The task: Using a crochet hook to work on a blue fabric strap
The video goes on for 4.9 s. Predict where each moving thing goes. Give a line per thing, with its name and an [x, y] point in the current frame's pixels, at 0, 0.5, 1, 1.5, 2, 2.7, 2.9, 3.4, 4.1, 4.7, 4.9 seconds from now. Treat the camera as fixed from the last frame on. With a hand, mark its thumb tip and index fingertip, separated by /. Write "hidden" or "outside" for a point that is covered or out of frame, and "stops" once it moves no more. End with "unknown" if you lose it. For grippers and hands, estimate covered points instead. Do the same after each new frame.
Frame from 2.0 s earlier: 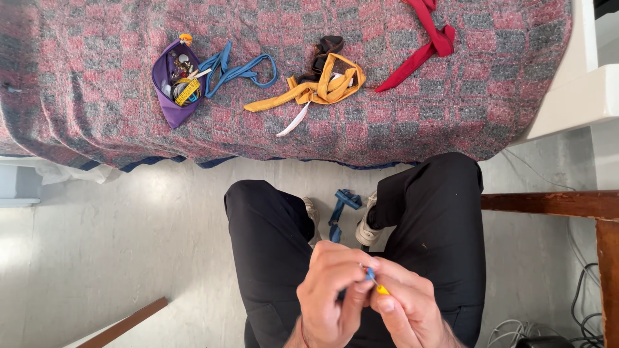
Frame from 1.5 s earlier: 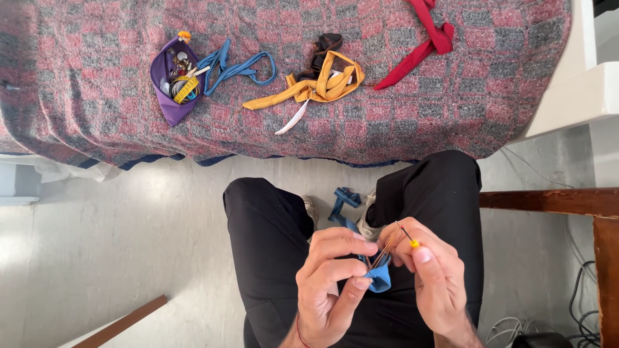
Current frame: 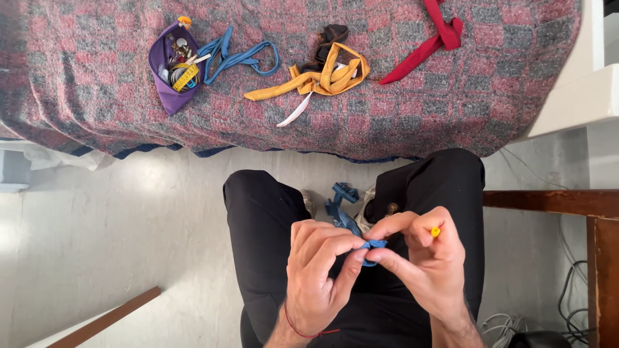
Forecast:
blue fabric strap: [370, 246] [366, 245] [366, 231] [372, 268] [372, 282] [373, 285] [379, 289] [382, 277] [372, 252] [369, 240] [375, 250]
yellow-handled hook tool: [435, 232] [455, 237] [449, 268] [426, 246] [396, 309] [400, 311] [400, 310] [449, 284] [466, 265] [462, 273] [458, 261]
left hand: [364, 248]/[360, 244] [353, 244]/[356, 246] [370, 247]/[363, 242] [363, 268]/[368, 264] [363, 282]/[366, 279] [365, 288]/[371, 286] [365, 292]/[374, 290] [367, 290]/[374, 284] [366, 261]/[362, 260] [379, 260]/[365, 255] [375, 252]/[370, 250]
right hand: [374, 254]/[422, 245] [382, 243]/[435, 246] [380, 244]/[428, 258] [381, 257]/[417, 261] [398, 311]/[388, 323] [399, 313]/[392, 322] [399, 314]/[391, 322] [435, 293]/[420, 297] [390, 269]/[447, 275] [388, 272]/[444, 277] [378, 275]/[439, 271]

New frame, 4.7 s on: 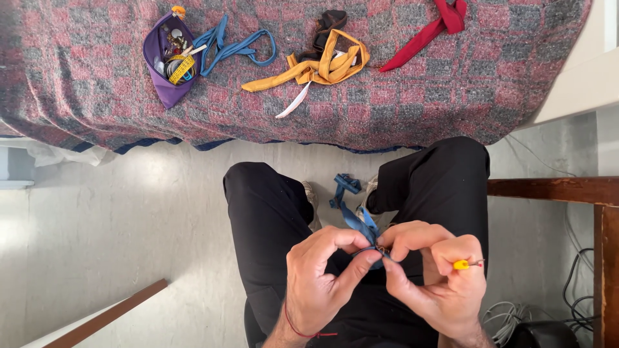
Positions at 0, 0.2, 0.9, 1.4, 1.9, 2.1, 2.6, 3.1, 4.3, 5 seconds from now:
blue fabric strap: [368, 232] [373, 242] [380, 265] [372, 267] [379, 273] [386, 277] [387, 259] [383, 239] [377, 281] [386, 283]
yellow-handled hook tool: [462, 265] [459, 253] [449, 236] [395, 291] [398, 290] [400, 290] [471, 264] [497, 252] [401, 300] [402, 298]
left hand: [378, 253]/[364, 248] [373, 244]/[369, 242] [370, 263]/[375, 260] [365, 266]/[365, 266] [373, 274]/[373, 272] [389, 281]/[385, 281] [376, 273]/[377, 266] [374, 259]/[374, 255] [365, 283]/[370, 279] [379, 289]/[382, 289]
right hand: [387, 264]/[444, 269] [376, 267]/[439, 263] [395, 264]/[435, 255] [396, 294]/[391, 304] [394, 293]/[390, 300] [396, 298]/[389, 300] [414, 284]/[444, 277] [412, 254]/[469, 262] [401, 303]/[399, 311] [401, 303]/[392, 309]

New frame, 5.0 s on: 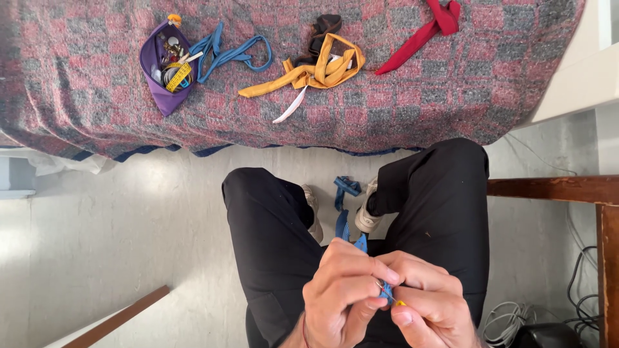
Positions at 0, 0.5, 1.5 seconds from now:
blue fabric strap: [384, 289] [377, 287] [372, 251]
yellow-handled hook tool: [400, 304] [446, 269] [486, 250]
left hand: [376, 295]/[380, 295] [366, 293]/[373, 290] [359, 270]/[361, 270]
right hand: [399, 310]/[391, 315] [453, 278]/[426, 302] [404, 261]/[458, 266]

